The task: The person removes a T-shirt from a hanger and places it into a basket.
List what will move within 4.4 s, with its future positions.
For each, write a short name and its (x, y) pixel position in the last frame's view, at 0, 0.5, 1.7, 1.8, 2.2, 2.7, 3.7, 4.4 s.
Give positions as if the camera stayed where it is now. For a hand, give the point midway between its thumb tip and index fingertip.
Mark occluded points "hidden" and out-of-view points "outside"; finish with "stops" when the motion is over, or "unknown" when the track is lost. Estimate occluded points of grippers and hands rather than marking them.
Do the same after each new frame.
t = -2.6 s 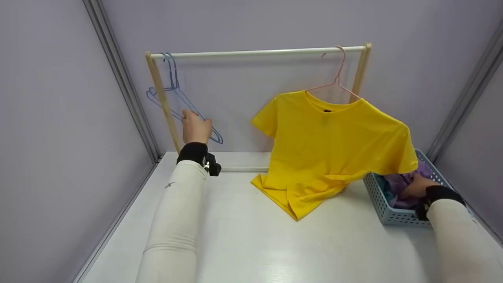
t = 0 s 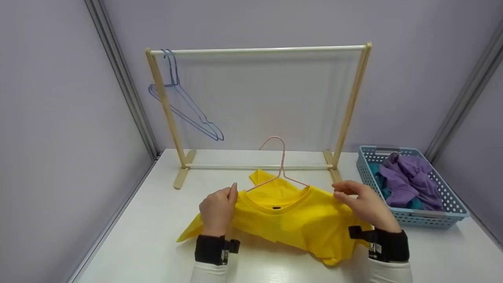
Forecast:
yellow T-shirt: hidden (287, 228) (290, 221) (290, 221) (290, 219) (284, 216) (282, 216) (279, 216)
pink wire hanger: hidden (307, 202) (324, 202) (321, 201) (320, 193) (341, 167) (406, 162) hidden

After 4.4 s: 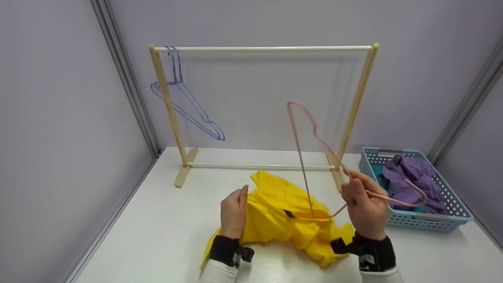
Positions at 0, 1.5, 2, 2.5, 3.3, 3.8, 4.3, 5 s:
pink wire hanger: hidden (307, 182) (341, 169) (363, 160) (348, 173) (334, 177) (310, 160) (249, 163)
left hand: (247, 194) (249, 192) (256, 194) (245, 191) (289, 194) (302, 218) (286, 207) (251, 190)

